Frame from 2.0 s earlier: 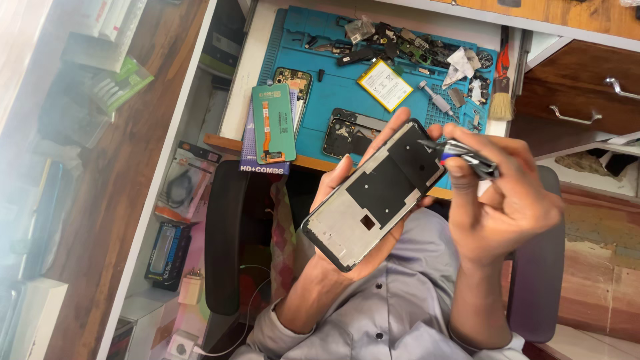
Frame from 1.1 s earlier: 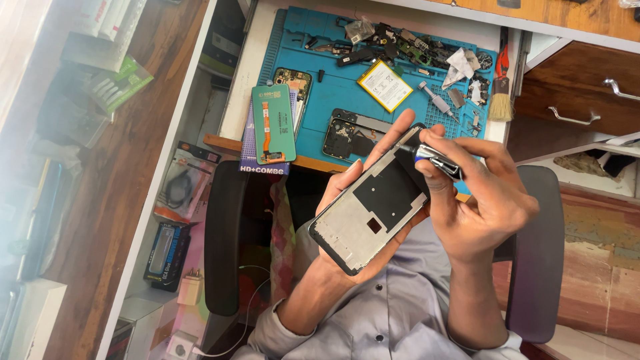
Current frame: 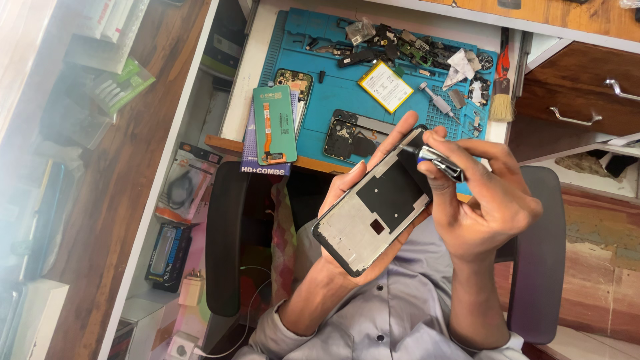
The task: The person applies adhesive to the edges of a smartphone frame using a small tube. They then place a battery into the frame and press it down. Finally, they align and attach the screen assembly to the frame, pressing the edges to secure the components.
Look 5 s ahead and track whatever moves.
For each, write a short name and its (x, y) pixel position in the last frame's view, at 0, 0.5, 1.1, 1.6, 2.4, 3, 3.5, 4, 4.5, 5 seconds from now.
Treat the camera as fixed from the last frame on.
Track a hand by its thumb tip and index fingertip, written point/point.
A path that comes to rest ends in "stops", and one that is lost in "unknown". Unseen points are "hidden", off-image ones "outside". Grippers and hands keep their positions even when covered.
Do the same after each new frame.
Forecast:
black adhesive tube: (438, 162) (441, 164) (447, 161) (445, 164) (442, 167) (452, 161) (458, 156) (459, 156) (464, 153) (461, 146)
right hand: (419, 153)/(439, 136) (420, 154)/(442, 134) (425, 153)/(450, 132) (423, 154)/(447, 133) (421, 157)/(445, 134) (430, 152)/(453, 132) (436, 146)/(460, 127) (437, 145)/(462, 126) (442, 142)/(468, 127) (440, 137)/(464, 124)

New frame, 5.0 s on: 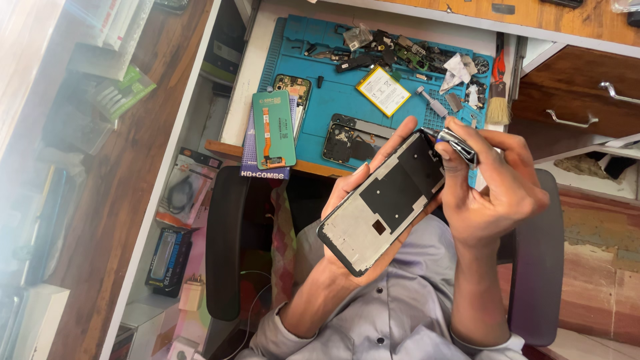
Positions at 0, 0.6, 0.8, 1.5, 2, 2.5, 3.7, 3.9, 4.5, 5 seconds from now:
black adhesive tube: (456, 147) (449, 147) (449, 146) (450, 148) (452, 152) (452, 151) (454, 155) (481, 159) (486, 167) (469, 166)
left hand: (362, 164)/(405, 131) (361, 162)/(403, 128) (360, 161)/(402, 127) (360, 164)/(403, 122) (361, 166)/(399, 123) (362, 167)/(401, 122) (360, 169)/(404, 122) (353, 167)/(402, 119) (339, 171)/(400, 119) (349, 184)/(405, 117)
right hand: (436, 138)/(458, 126) (429, 142)/(453, 122) (428, 139)/(450, 125) (429, 142)/(453, 129) (432, 146)/(455, 133) (433, 145)/(454, 131) (434, 147)/(458, 133) (465, 150)/(481, 135) (469, 160)/(491, 139) (446, 155)/(474, 136)

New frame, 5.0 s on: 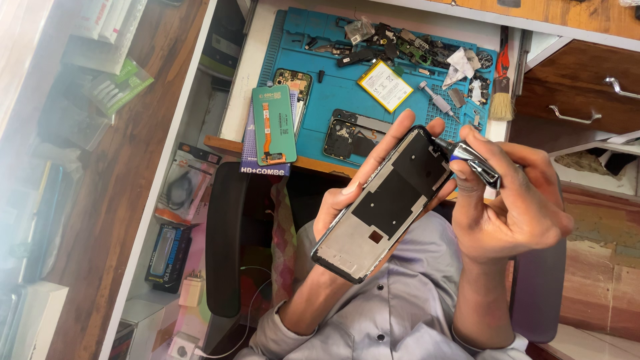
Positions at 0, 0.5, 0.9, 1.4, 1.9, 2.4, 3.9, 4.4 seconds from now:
black and silver phone frame: (383, 204) (386, 205) (387, 207) (387, 208) (382, 204) (362, 201) (286, 174) (291, 175)
black adhesive tube: (474, 164) (469, 167) (469, 169) (467, 169) (501, 169) (505, 132) (263, 137) (276, 140)
small black tube cap: (321, 76) (321, 76) (321, 76) (321, 76) (321, 76) (321, 76) (321, 76) (306, 73)
left hand: (351, 183)/(408, 113) (363, 188)/(409, 117) (368, 192)/(411, 119) (368, 194)/(411, 121) (356, 186)/(398, 110) (347, 183)/(380, 165) (251, 141)/(270, 100) (263, 144)/(280, 102)
right hand: (450, 153)/(479, 133) (447, 157)/(475, 136) (443, 155)/(475, 138) (443, 154)/(475, 137) (486, 168)/(502, 141) (539, 136)/(510, 112) (378, 129)/(380, 115) (327, 77)/(310, 68)

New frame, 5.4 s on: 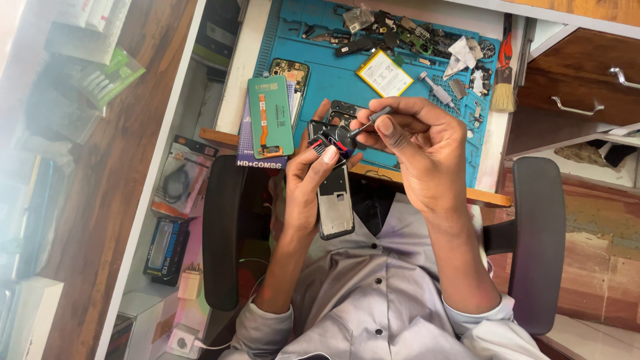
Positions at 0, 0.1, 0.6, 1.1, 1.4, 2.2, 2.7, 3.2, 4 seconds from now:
black and silver phone frame: (332, 183) (332, 183) (331, 183) (347, 192) (338, 187) (257, 164) (269, 166) (276, 166) (248, 170)
black adhesive tube: (334, 142) (333, 142) (334, 144) (360, 144) (473, 114) (438, 152) stops
small black tube cap: (380, 114) (379, 114) (372, 122) (393, 107) hidden hidden hidden hidden (465, 136)
phone screen with green backing: (270, 117) (270, 117) (270, 117) (270, 117) (270, 117) (270, 117) (270, 117) (270, 117) (256, 113)
left hand: (331, 148)/(349, 133) (329, 148)/(349, 133) (332, 148)/(349, 138) (359, 157)/(369, 146) (333, 145)/(328, 105) (202, 131)/(227, 104) (215, 130)/(243, 102) (220, 129)/(254, 99) (204, 123)/(250, 113)
right hand: (382, 120)/(375, 104) (382, 120)/(375, 104) (372, 129)/(367, 111) (379, 136)/(407, 82) (485, 105)/(515, 70) (432, 128)/(436, 104) (400, 132)/(396, 124) (408, 125)/(412, 121) (289, 129)/(303, 123)

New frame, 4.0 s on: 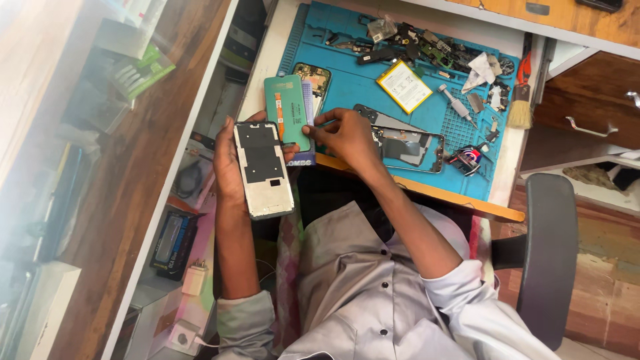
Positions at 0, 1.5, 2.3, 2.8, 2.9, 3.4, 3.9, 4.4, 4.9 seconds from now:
black and silver phone frame: (263, 169) (311, 163) (335, 148) (354, 152) (358, 153) (377, 168) (362, 158) (357, 153) (354, 151)
phone screen with green backing: (288, 113) (404, 148) (433, 175) (407, 187) (406, 181) (401, 179) hidden hidden hidden
left hand: (224, 120)/(268, 113) (255, 132)/(296, 97) (286, 148)/(304, 75) (346, 158)/(336, 85) (363, 158)/(344, 89) (380, 165)/(358, 104) (357, 142)/(344, 90) (360, 158)/(342, 90) (364, 159)/(339, 86)
right hand: (305, 130)/(318, 126) (433, 141)/(391, 127) (416, 214)/(486, 132) (404, 221)/(466, 128) (409, 217)/(466, 118) (402, 205)/(440, 109) (374, 197)/(408, 89) (375, 194)/(403, 92) (376, 201)/(397, 100)

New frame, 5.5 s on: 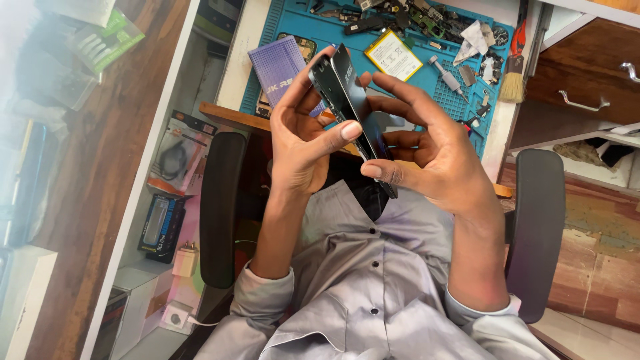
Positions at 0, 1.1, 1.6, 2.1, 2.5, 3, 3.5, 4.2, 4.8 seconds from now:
black and silver phone frame: (345, 120) (349, 121) (351, 129) (339, 118) (344, 122) (345, 122) (335, 122) (366, 139) (365, 141)
phone screen with green backing: (362, 116) (357, 121) (351, 127) (339, 117) (344, 121) (345, 121) hidden hidden hidden
left hand: (358, 128)/(329, 50) (368, 151)/(337, 51) (345, 99)/(337, 65) (307, 95)/(310, 56) (286, 98)/(290, 55) (289, 99)/(290, 57) (308, 109)/(342, 76) (347, 147)/(373, 126) (340, 138)/(368, 108)
right hand: (367, 173)/(377, 79) (360, 185)/(365, 109) (349, 163)/(357, 109) (374, 165)/(418, 88) (406, 150)/(406, 129) (406, 145)/(403, 122) (359, 180)/(354, 166) (367, 144)/(376, 112) (370, 128)/(378, 110)

